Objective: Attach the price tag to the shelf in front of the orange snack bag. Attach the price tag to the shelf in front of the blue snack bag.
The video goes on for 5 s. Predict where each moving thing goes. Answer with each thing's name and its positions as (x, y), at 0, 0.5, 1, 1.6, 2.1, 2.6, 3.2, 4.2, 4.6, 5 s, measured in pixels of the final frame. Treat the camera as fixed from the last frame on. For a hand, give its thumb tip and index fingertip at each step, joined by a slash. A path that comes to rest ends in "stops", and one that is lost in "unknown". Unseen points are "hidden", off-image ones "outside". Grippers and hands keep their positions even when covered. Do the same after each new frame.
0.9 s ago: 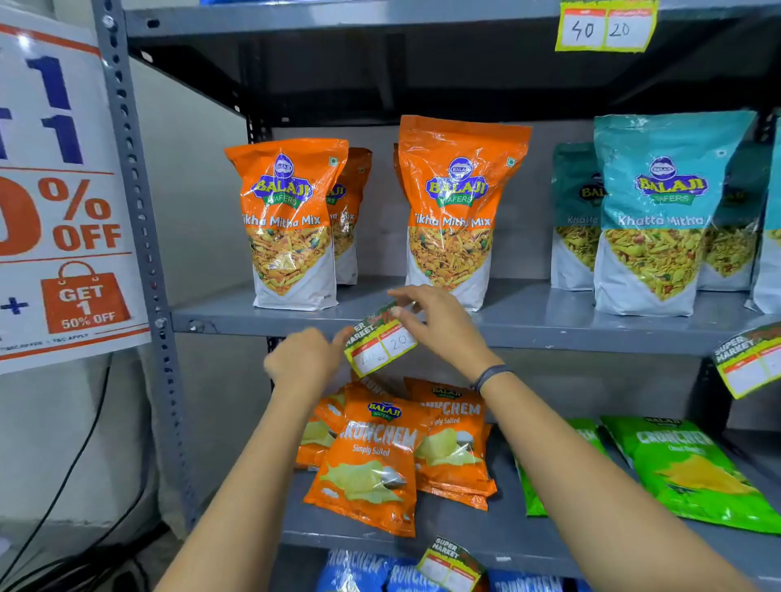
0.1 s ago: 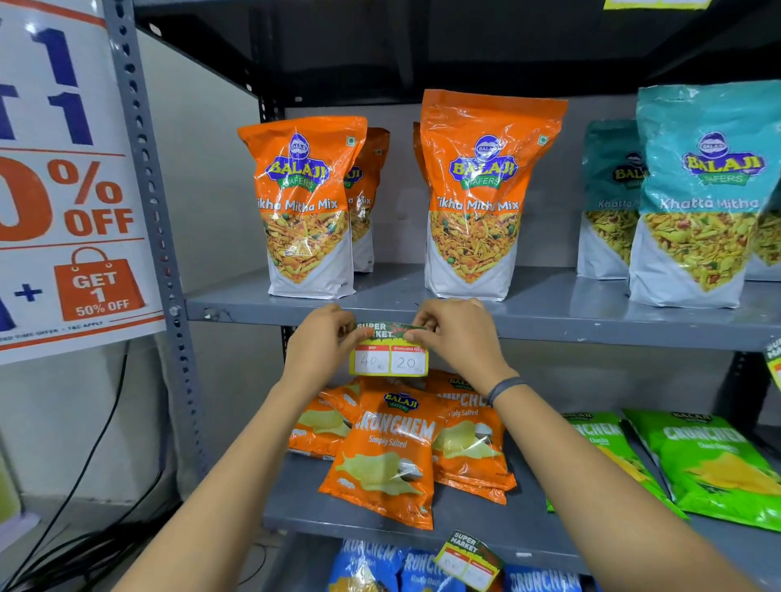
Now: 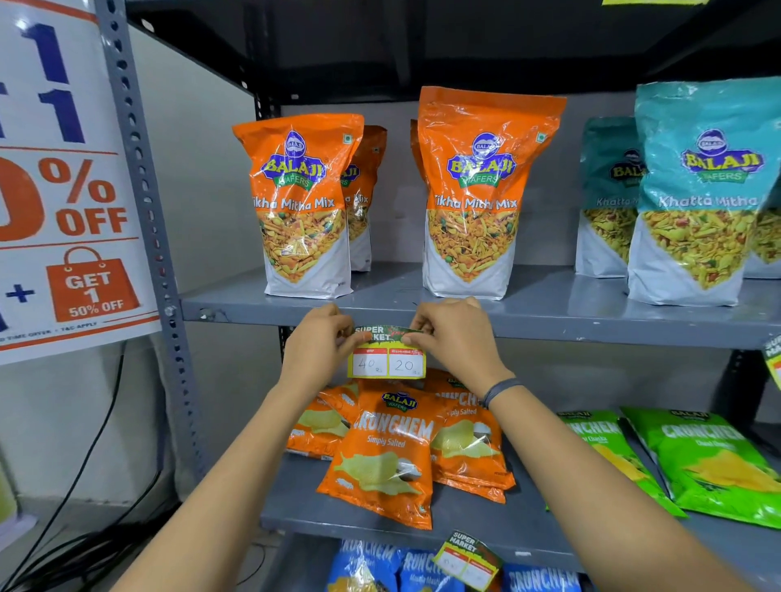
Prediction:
yellow supermarket price tag: (386, 354) (387, 335) (392, 335) (379, 340) stops
yellow supermarket price tag: (774, 360) hidden hidden outside outside outside outside outside stops
left hand: (369, 331)/(351, 335) (368, 309)/(347, 329) (384, 308)/(340, 316) (741, 369)/(709, 379) outside outside/(771, 378) outside (722, 571)/(695, 560) (716, 559)/(696, 556) (712, 591)/(685, 591)
right hand: (399, 333)/(416, 329) (401, 314)/(417, 315) (405, 318)/(417, 313) outside outside outside outside outside outside outside

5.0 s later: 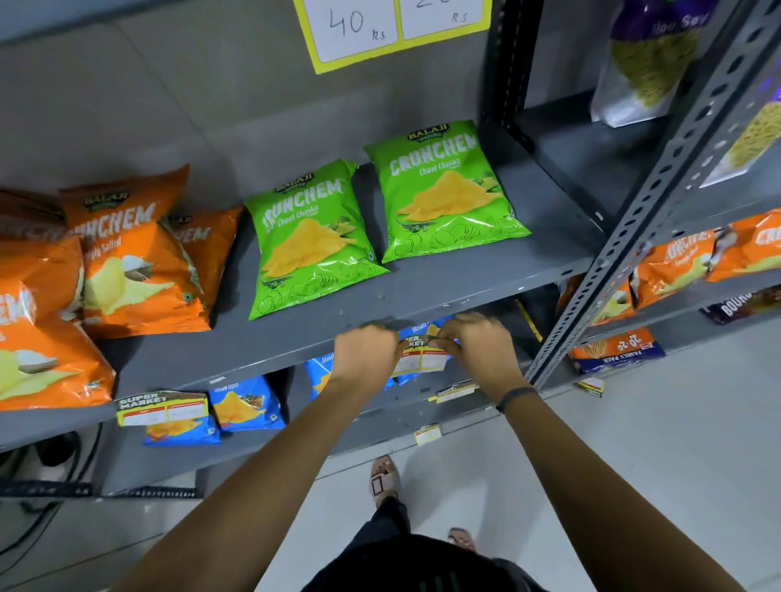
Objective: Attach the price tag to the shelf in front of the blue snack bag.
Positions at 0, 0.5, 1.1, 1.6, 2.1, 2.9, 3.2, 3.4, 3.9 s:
yellow supermarket price tag: (421, 356) (417, 335) (422, 331) (412, 333) stops
yellow supermarket price tag: (162, 408) (162, 408) (162, 408) (177, 408) (193, 409) (152, 429) (154, 422) (147, 413) (138, 417)
left hand: (399, 335)/(383, 340) (378, 338)/(377, 344) (408, 319)/(381, 324) (166, 388)/(164, 405) (136, 378)/(140, 384) (100, 451)/(66, 459) (105, 462)/(61, 472) (96, 444)/(56, 459) (95, 408)/(42, 437)
right hand: (434, 343)/(446, 343) (435, 335)/(450, 331) (428, 315)/(449, 310) (256, 396)/(265, 397) (179, 397)/(171, 411) (151, 436)/(156, 431) (153, 435)/(155, 430) (156, 434)/(149, 428) (136, 423)/(143, 419)

